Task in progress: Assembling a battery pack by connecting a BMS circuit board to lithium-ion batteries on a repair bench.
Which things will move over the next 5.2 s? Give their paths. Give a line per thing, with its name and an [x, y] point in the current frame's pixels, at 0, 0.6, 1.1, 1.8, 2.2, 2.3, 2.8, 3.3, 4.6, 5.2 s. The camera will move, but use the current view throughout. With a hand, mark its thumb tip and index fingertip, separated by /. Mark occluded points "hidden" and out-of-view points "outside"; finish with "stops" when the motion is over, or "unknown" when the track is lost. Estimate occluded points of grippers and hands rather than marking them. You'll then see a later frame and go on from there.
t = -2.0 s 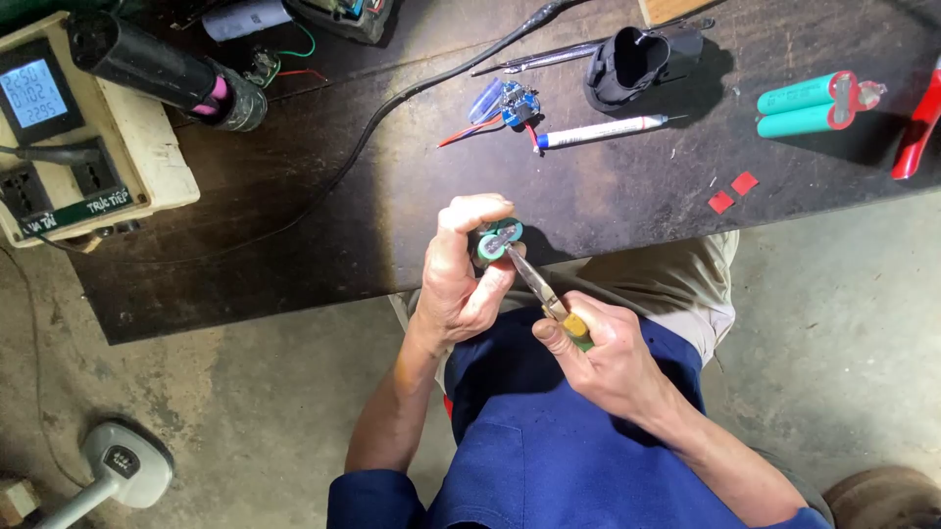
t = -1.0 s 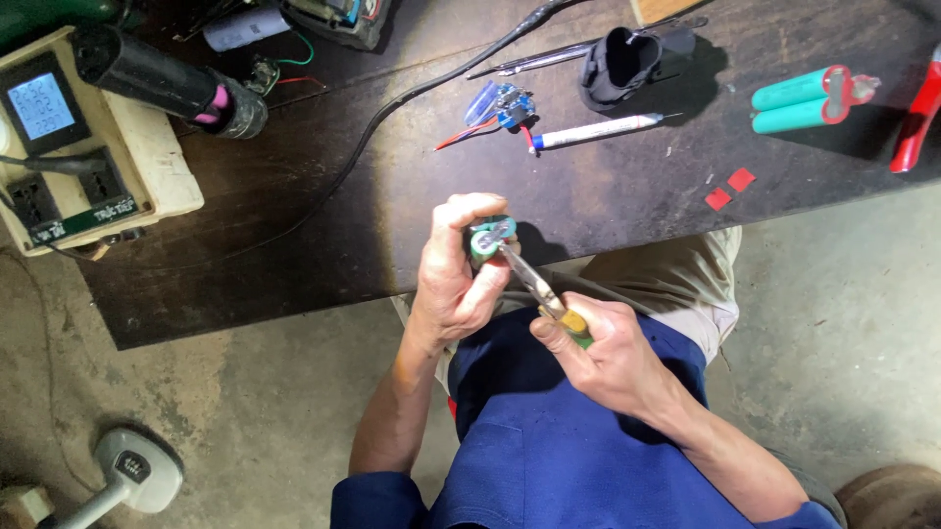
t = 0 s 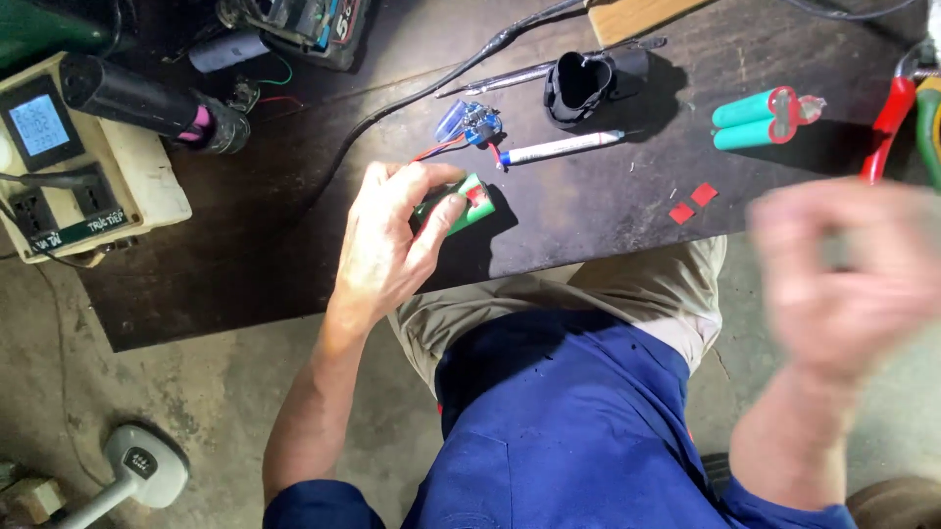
green three-cell battery pack: [459, 207] [453, 209] [450, 204] [449, 201] [448, 205] [445, 207] stops
left hand: [463, 202]/[464, 181] [450, 211]/[448, 187] [459, 227]/[446, 184] [445, 222]/[441, 178] [440, 223]/[441, 182] [437, 223]/[440, 183] [441, 225]/[440, 186] [436, 230]/[441, 190] [436, 229]/[443, 189] [443, 230]/[450, 204]
right hand: [709, 206]/[710, 217] [492, 212]/[478, 179] [482, 195]/[477, 172] [487, 197]/[479, 173] [480, 206]/[478, 188] [481, 206]/[478, 193] [480, 205]/[490, 201] [470, 219]/[446, 209] [493, 211]/[452, 215] [494, 225]/[478, 168]

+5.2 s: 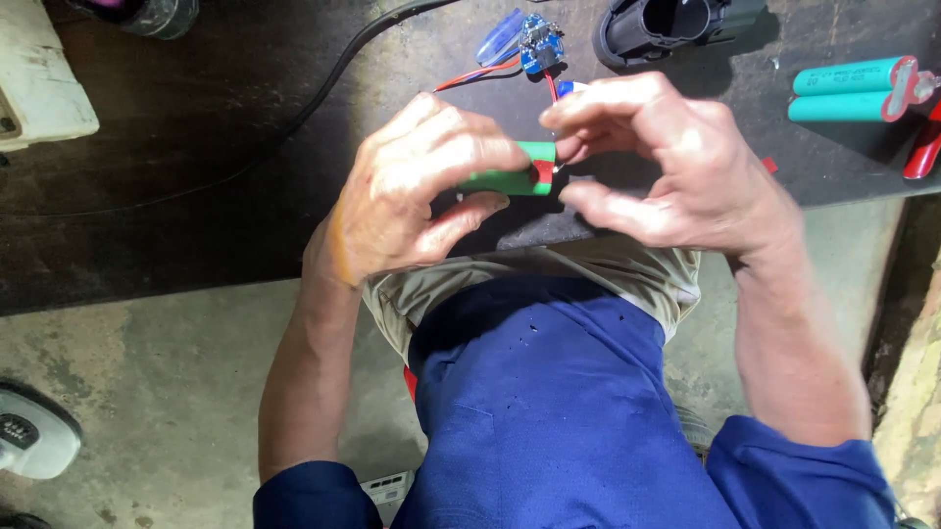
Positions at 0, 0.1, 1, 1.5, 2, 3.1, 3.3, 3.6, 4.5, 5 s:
green three-cell battery pack: [509, 169] [512, 166] [517, 167] [517, 170] [526, 171] [525, 173] [525, 175] [527, 176] [520, 176] [511, 169]
left hand: [510, 194]/[522, 160] [512, 189]/[524, 174] [514, 194]/[530, 174] [512, 194]/[532, 173] [517, 193]/[537, 173] [520, 196]/[538, 175] [520, 201]/[541, 177] [519, 195]/[541, 184] [519, 190]/[540, 191] [502, 196]/[519, 184]
right hand: [566, 193]/[565, 117] [570, 175]/[572, 141] [556, 169]/[559, 154] [545, 167]/[559, 157] [562, 165]/[547, 155] [574, 166]/[559, 179] [571, 167]/[558, 177] [564, 181]/[558, 173] [555, 189]/[551, 181] [546, 197]/[533, 176]

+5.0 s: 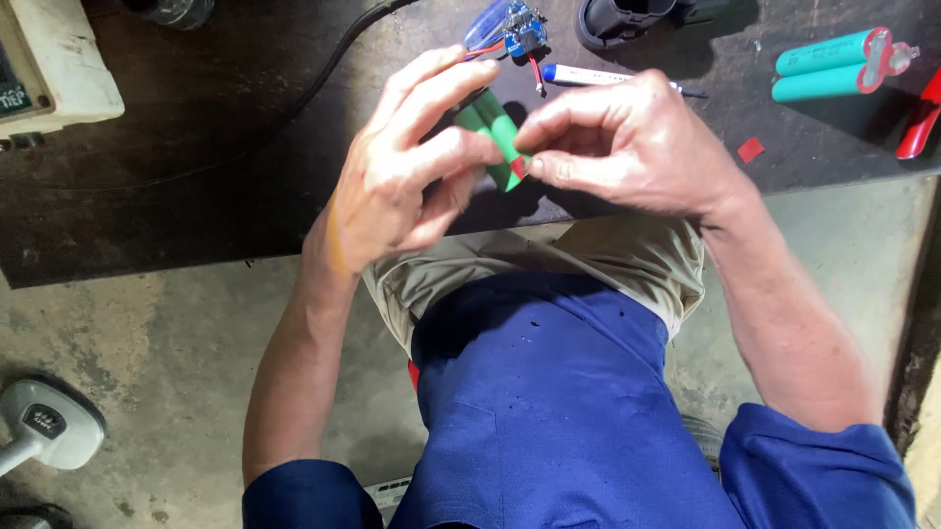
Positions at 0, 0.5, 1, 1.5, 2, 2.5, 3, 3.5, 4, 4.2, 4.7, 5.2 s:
green three-cell battery pack: [491, 140] [487, 142] [475, 146] [433, 161] [443, 171] [453, 176] [455, 173] [465, 164] [466, 168] [464, 169] [457, 158] [455, 158]
left hand: [481, 164]/[498, 153] [507, 186]/[487, 134] [479, 197]/[469, 114] [413, 145]/[462, 120] [467, 196]/[464, 127] [467, 203]/[476, 128] [466, 197]/[479, 129] [453, 179]/[480, 121] [457, 185]/[478, 128] [461, 186]/[478, 129] [449, 175]/[468, 118] [467, 181]/[479, 111]
right hand: [526, 168]/[513, 148] [523, 170]/[514, 151] [494, 165]/[494, 156] [468, 176]/[459, 146] [483, 174]/[467, 151] [491, 181]/[473, 166] [486, 176]/[480, 170] [479, 145]/[463, 141] [469, 156]/[485, 159] [469, 157]/[489, 165] [480, 150]/[481, 135] [477, 180]/[501, 170]

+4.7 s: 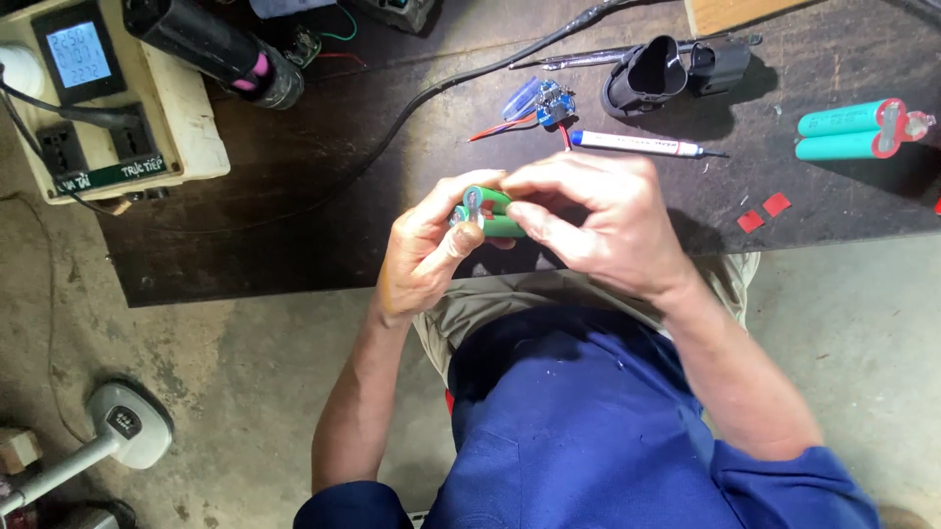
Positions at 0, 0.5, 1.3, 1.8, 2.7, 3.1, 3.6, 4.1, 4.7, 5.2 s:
green three-cell battery pack: [488, 213] [487, 213] [490, 240] [490, 246] [487, 242] [489, 240] [487, 240] [486, 240] [476, 231] [467, 239]
left hand: [481, 228]/[500, 179] [495, 234]/[508, 175] [449, 220]/[494, 187] [467, 208]/[514, 197] [474, 207]/[516, 207] [475, 212]/[515, 207] [488, 233]/[511, 201] [487, 229]/[511, 197] [494, 257]/[495, 195] [488, 251]/[486, 202]
right hand: [508, 208]/[508, 195] [505, 232]/[525, 224] [500, 210]/[511, 193] [494, 215]/[499, 199] [499, 226]/[475, 203] [510, 217]/[496, 197] [507, 228]/[519, 183] [500, 226]/[518, 194] [498, 226]/[510, 182] [482, 220]/[489, 183]

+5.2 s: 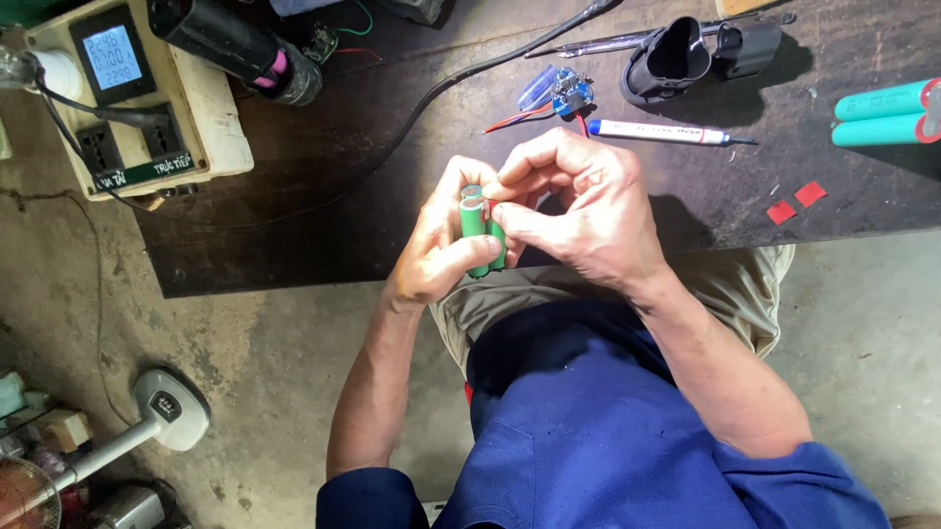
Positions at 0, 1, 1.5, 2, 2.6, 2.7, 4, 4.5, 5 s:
right hand: [495, 211]/[502, 174] [477, 222]/[462, 207] [473, 218]/[468, 190] [467, 224]/[471, 193] [486, 221]/[472, 202] [488, 224]/[474, 205] [480, 219]/[476, 201] [481, 214]/[482, 205] [484, 225]/[479, 196]

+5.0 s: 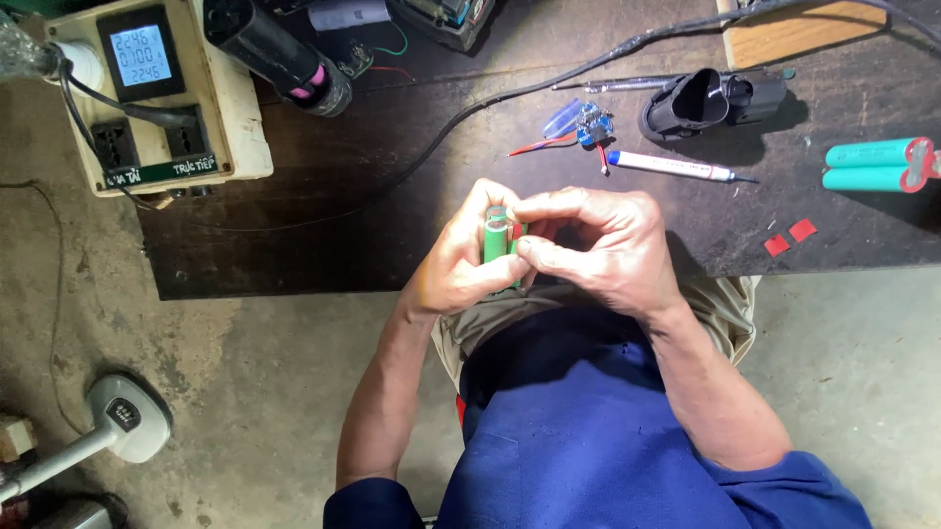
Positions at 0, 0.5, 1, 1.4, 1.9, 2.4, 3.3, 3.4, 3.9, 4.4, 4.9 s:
green three-cell battery pack: [501, 242] [506, 241] [512, 232] [511, 233] [512, 221] [506, 234] [503, 236] [503, 236] [499, 229] [490, 229] [500, 221]
left hand: [529, 261]/[525, 220] [534, 272]/[531, 225] [514, 251]/[511, 189] [506, 249]/[499, 191] [516, 253]/[506, 187] [528, 267]/[506, 211] [530, 260]/[512, 221] [529, 260]/[511, 222] [524, 263]/[504, 212] [519, 265]/[499, 209] [513, 246]/[481, 193]
right hand: [514, 245]/[513, 219] [515, 239]/[519, 218] [527, 221]/[535, 208] [526, 214]/[533, 207] [538, 223]/[536, 212] [516, 250]/[560, 235] [519, 255]/[558, 236] [518, 254]/[557, 238] [504, 252]/[554, 226] [499, 251]/[534, 238] [547, 248]/[592, 211]

